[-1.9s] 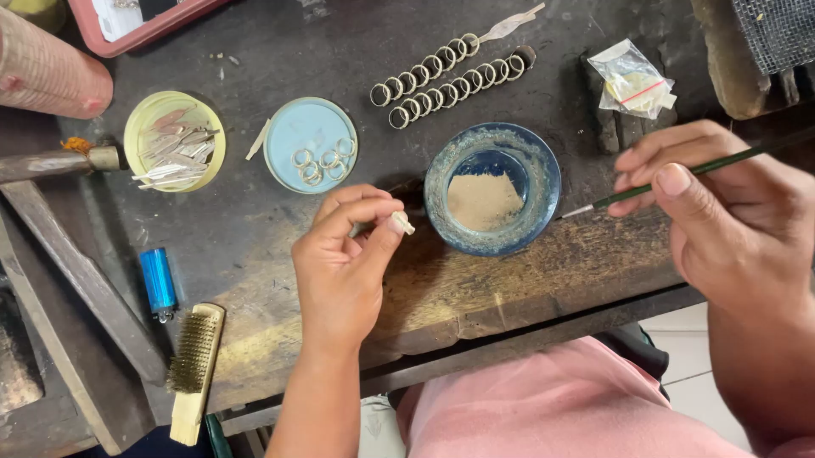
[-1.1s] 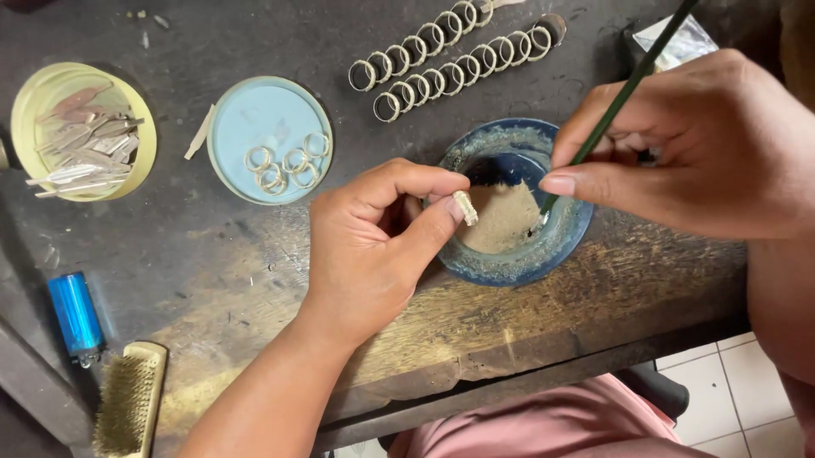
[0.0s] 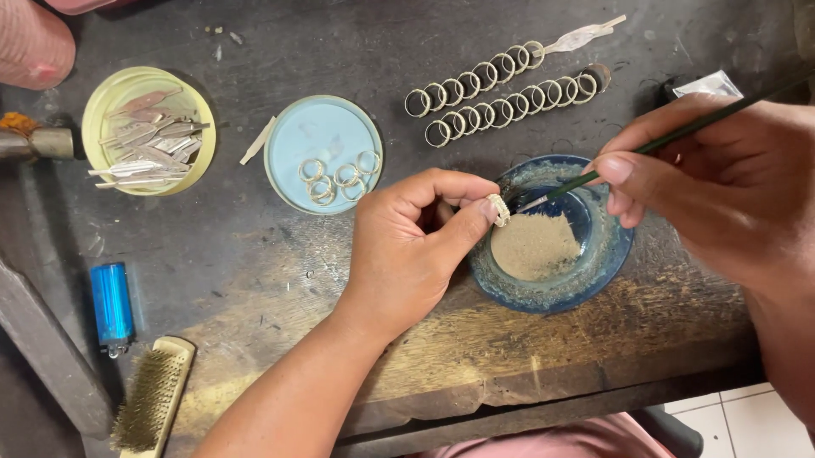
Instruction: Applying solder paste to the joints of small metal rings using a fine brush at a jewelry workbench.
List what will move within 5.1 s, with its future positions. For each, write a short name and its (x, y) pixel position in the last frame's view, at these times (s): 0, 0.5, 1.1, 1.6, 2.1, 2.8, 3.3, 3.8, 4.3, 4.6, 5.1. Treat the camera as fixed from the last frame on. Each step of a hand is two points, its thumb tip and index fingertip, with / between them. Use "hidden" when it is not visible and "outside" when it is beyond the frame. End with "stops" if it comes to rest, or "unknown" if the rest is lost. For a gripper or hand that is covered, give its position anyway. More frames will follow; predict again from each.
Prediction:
fine green paintbrush: (656, 145) (644, 149) (647, 148) (701, 207) (694, 219) (684, 218) (684, 193) (657, 149) (653, 153) (653, 154) (696, 218)
right hand: (604, 157)/(604, 159) (593, 156)/(596, 164) (605, 160)/(603, 163) (699, 212)/(674, 204) (664, 229)/(661, 202) (667, 224)/(670, 193) (675, 187)/(655, 202) (604, 151)/(603, 166) (597, 154)/(597, 167) (597, 158)/(597, 170) (697, 223)/(702, 189)

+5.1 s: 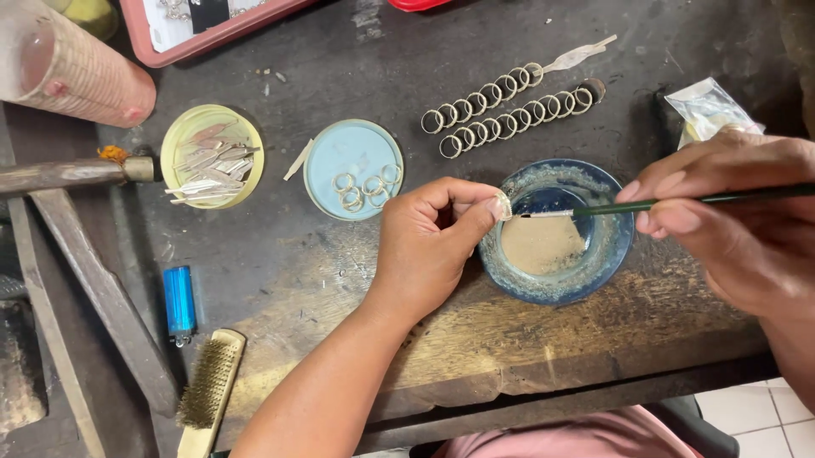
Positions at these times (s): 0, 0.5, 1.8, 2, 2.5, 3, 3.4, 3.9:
fine green paintbrush: (669, 202) (660, 207) (656, 208) (658, 206) (663, 210) (665, 215) (664, 215) (682, 189)
right hand: (670, 206)/(672, 177) (636, 214)/(632, 194) (639, 215)/(635, 190) (643, 213)/(641, 190) (637, 214)/(632, 198) (637, 218)/(634, 201) (634, 217)/(635, 201) (619, 218)/(620, 217)

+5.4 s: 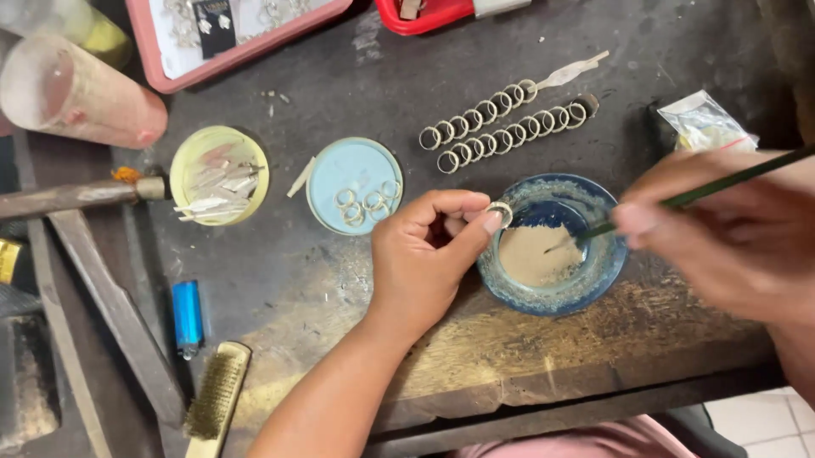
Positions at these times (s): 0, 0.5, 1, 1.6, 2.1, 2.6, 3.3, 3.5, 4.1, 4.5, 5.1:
fine green paintbrush: (672, 202) (663, 195) (641, 171) (632, 171) (638, 173) (637, 218) (634, 219) (633, 224) (633, 221) (632, 226) (643, 178)
left hand: (494, 219)/(490, 203) (498, 220)/(491, 212) (501, 220)/(489, 223) (499, 219)/(494, 233) stops
right hand: (611, 214)/(616, 223) (648, 186)/(645, 207) (600, 172)/(601, 184) (591, 173)/(592, 180) (605, 177)/(599, 177) (615, 222)/(611, 206) (599, 221)/(597, 207) (594, 223)/(592, 215) (595, 219)/(593, 213) (586, 222)/(587, 219) (601, 183)/(605, 186)

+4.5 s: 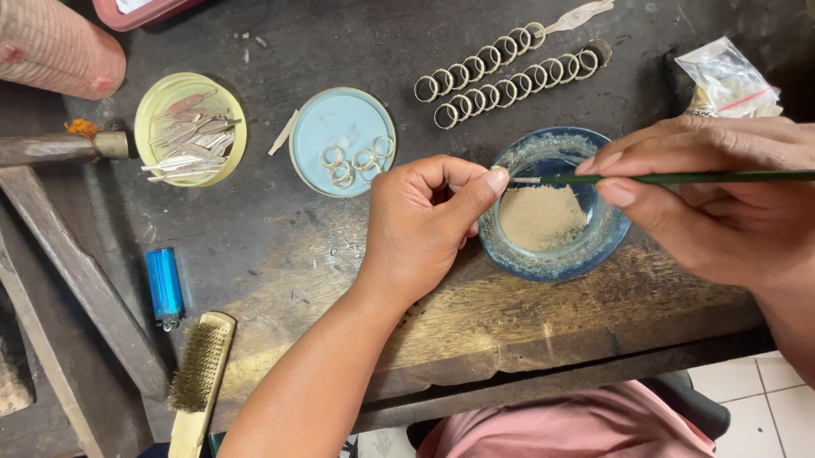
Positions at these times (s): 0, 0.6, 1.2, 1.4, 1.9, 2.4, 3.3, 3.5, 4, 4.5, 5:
small silver ring: (499, 174) (499, 169) (498, 181) (501, 187) (497, 190) (514, 180) (527, 184) stops
fine green paintbrush: (656, 178) (665, 128) (660, 129) (663, 130) (668, 135) (683, 148) (689, 188) (685, 188) (683, 191) (685, 189) (687, 179)
left hand: (502, 177)/(500, 195) (502, 179)/(502, 192) (495, 180)/(504, 185) (501, 185)/(505, 187) (488, 185)/(500, 169) (501, 181)/(509, 172) (512, 191)/(521, 184) (516, 193)/(524, 185) stops
right hand: (603, 176)/(604, 172) (619, 134)/(621, 138) (605, 138)/(611, 143) (613, 132)/(618, 143) (618, 143)/(615, 145) (639, 154)/(637, 157) (651, 191)/(647, 171) (646, 191)/(642, 171) (645, 194)/(643, 175) (645, 194)/(643, 173) (660, 180)/(655, 168)

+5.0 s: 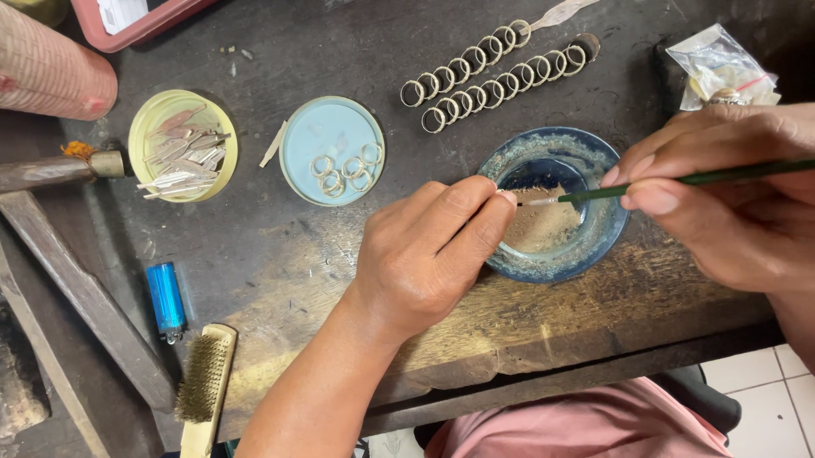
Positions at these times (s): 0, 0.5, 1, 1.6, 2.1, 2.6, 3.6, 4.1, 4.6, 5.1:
small silver ring: (507, 197) (506, 198) (508, 197) (507, 199) (507, 206) (500, 195) (494, 203) stops
fine green paintbrush: (667, 183) (667, 128) (669, 176) (665, 178) (666, 164) (659, 138) (673, 180) (665, 193) (657, 194) (657, 197)
left hand: (495, 203)/(505, 199) (494, 203)/(505, 198) (495, 203)/(502, 198) (494, 206)/(505, 201) (492, 203)/(500, 202) (502, 207)/(491, 213) (490, 196)/(486, 220) stops
right hand: (640, 184)/(635, 172) (592, 138)/(600, 144) (643, 182)/(639, 168) (631, 178)/(626, 166) (635, 156)/(633, 167) (605, 142)/(614, 143) (664, 176)/(644, 169) (625, 196)/(621, 174) (610, 197)/(605, 180) (613, 201)/(609, 183)

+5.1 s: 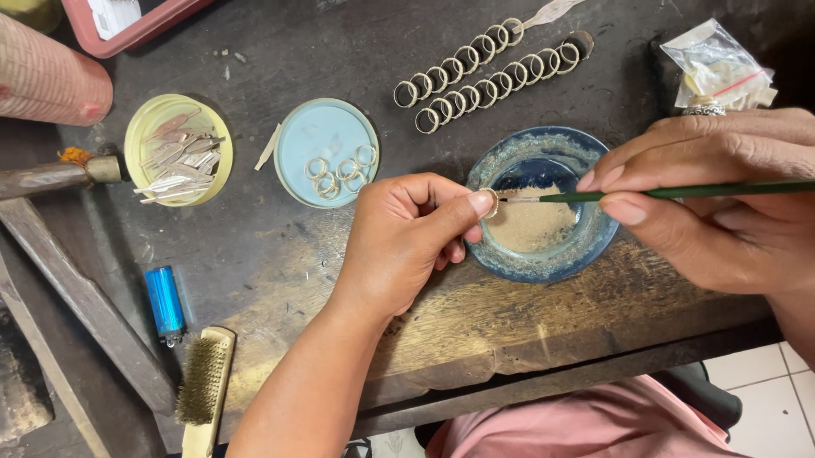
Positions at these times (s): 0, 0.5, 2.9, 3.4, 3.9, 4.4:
small silver ring: (485, 202) (491, 195) (478, 197) (481, 198) (470, 189) (471, 190)
fine green paintbrush: (652, 193) (666, 169) hidden (642, 99) (625, 112) (621, 114)
left hand: (488, 195)/(481, 221) (485, 197)/(486, 209) (475, 190)/(483, 178) (482, 198)/(478, 179) (469, 188)/(468, 172) (469, 188)/(468, 172)

